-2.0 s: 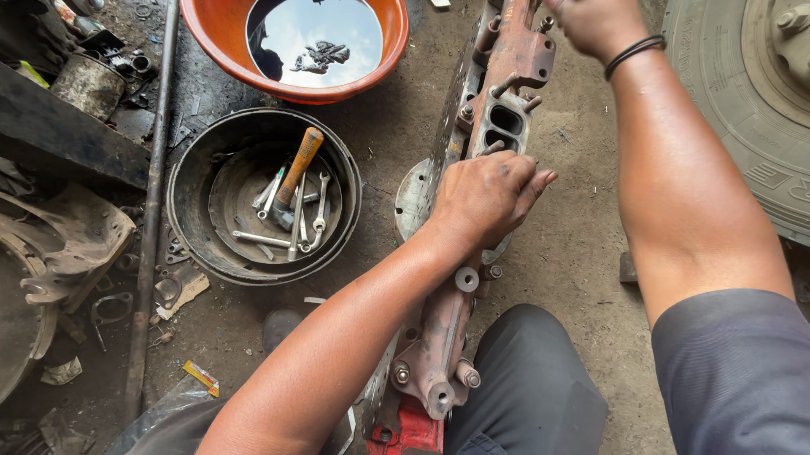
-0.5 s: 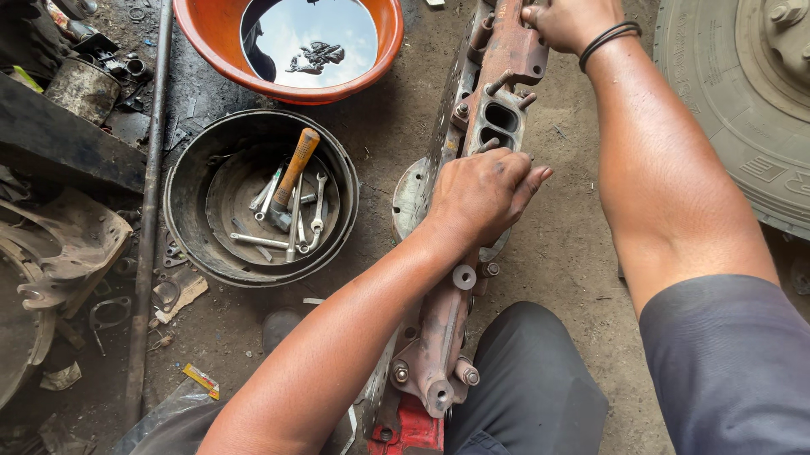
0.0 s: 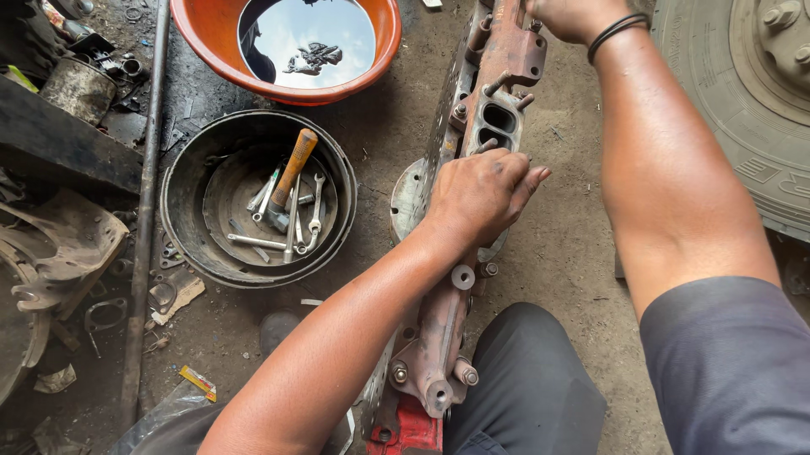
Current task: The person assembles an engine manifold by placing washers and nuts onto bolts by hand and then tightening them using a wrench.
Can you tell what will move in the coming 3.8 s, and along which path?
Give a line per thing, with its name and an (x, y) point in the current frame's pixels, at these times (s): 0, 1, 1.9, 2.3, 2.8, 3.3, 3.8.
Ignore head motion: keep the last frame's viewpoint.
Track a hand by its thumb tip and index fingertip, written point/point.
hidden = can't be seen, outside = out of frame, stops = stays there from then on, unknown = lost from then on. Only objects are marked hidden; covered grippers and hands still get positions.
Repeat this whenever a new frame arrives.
left hand: (546, 172)/(516, 179) (548, 170)/(517, 179) (549, 167)/(520, 175) (547, 160)/(517, 170) (535, 137)/(508, 172) (434, 101)/(484, 107) (397, 86)/(467, 102)
right hand: (533, 15)/(542, 18) (536, 8)/(548, 21) (529, 9)/(541, 28) (528, 14)/(542, 32) (523, 1)/(540, 25) (533, 15)/(539, 16) (442, 150)/(442, 132)

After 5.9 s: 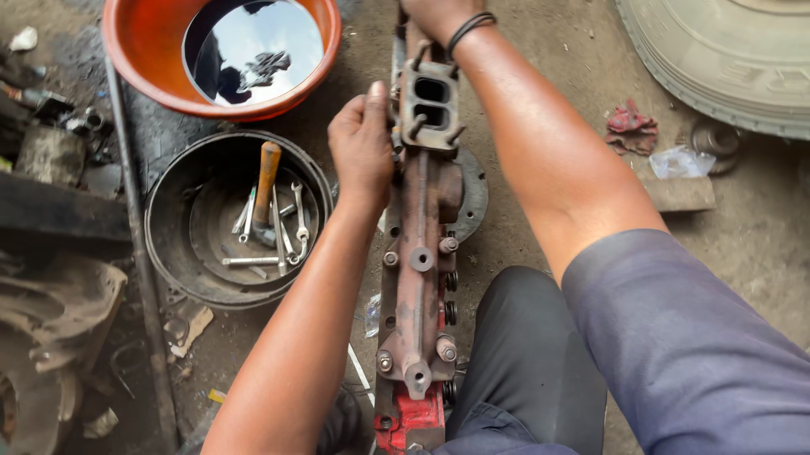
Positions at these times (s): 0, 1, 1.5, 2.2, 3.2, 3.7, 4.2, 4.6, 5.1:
handful of metal nuts: hidden hidden hidden hidden (362, 145) (352, 130) (348, 121) (345, 114) hidden
left hand: (376, 85)/(393, 117) (365, 86)/(389, 121) (362, 86)/(388, 118) (359, 85)/(386, 115) (323, 100)/(369, 109) (335, 110)/(354, 80) (337, 107)/(349, 63) (319, 77)/(356, 59) (329, 56)/(342, 85)

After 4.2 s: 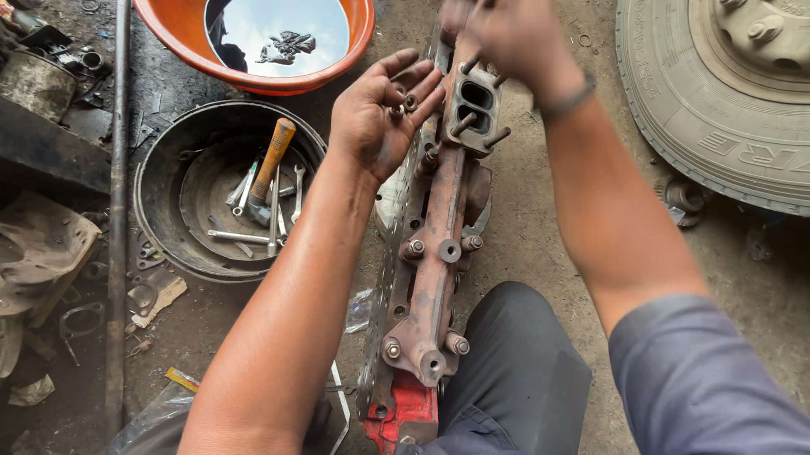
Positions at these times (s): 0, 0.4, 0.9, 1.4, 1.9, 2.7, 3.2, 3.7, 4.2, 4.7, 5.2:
left hand: (397, 91)/(413, 52) (395, 57)/(433, 49) (408, 39)/(416, 70) (440, 12)/(442, 57) (435, 21)/(438, 64) (429, 26)/(430, 69) (425, 34)/(428, 75) (423, 38)/(427, 79) stops

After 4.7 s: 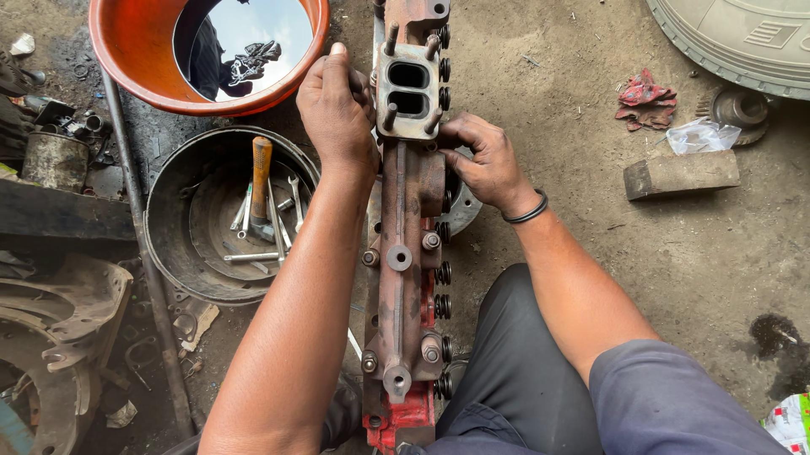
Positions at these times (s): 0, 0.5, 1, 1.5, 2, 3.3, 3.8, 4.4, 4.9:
right hand: (444, 153)/(436, 134) (444, 153)/(438, 140) (442, 152)/(438, 141) (441, 152)/(438, 144) (465, 135)/(450, 151) (453, 153)/(443, 152) (443, 159)/(435, 142) (452, 164)/(442, 148) (457, 167)/(438, 152)

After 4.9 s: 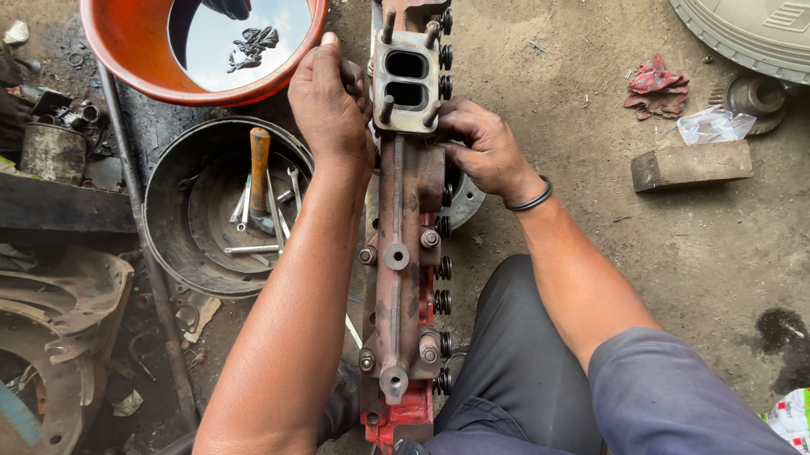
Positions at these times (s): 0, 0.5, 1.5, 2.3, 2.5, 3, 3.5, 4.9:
left hand: (326, 38)/(344, 80) (325, 37)/(346, 79) (341, 38)/(358, 77) (332, 56)/(358, 85) (323, 56)/(349, 87) (276, 59)/(301, 101) (351, 114)/(363, 152) (362, 30)/(377, 53)
right hand: (450, 149)/(430, 134) (440, 146)/(438, 136) (445, 152)/(443, 138) (451, 160)/(446, 139) (441, 146)/(437, 126) (429, 97)/(423, 89) (469, 91)/(464, 85) (453, 92)/(456, 74)

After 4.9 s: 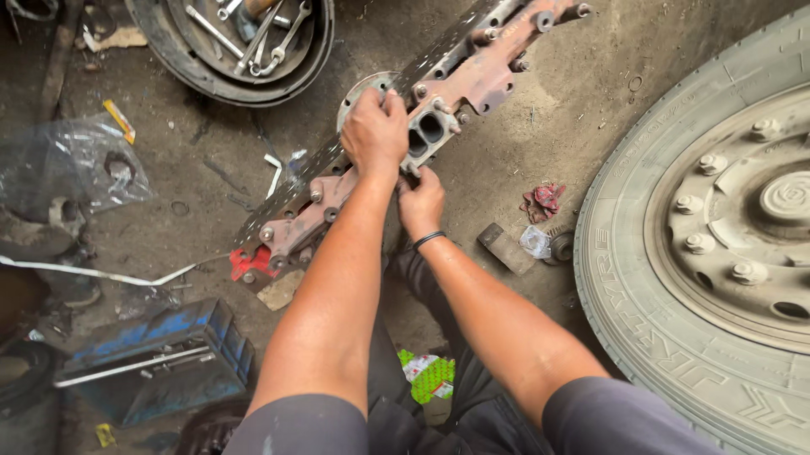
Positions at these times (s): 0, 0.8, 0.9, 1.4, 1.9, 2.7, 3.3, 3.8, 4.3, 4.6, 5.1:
small metal nut: hidden hidden hidden hidden hidden outside (620, 8) (621, 23) (623, 14) (625, 8) outside
left hand: (389, 90)/(382, 110) (396, 102)/(385, 122) (409, 101)/(402, 122) (589, 44)/(606, 22) outside outside (545, 29)/(548, 20) (542, 24)/(541, 20) (541, 12)/(546, 10) (543, 9)/(546, 10) (540, 5)/(545, 5)
right hand: (397, 175)/(410, 167) (437, 208)/(445, 206) (471, 202)/(476, 200) (630, 63)/(633, 31) outside outside (623, 15)/(622, 3) (627, 25)/(625, 15) (607, 8)/outside (616, 5)/outside (622, 14)/outside

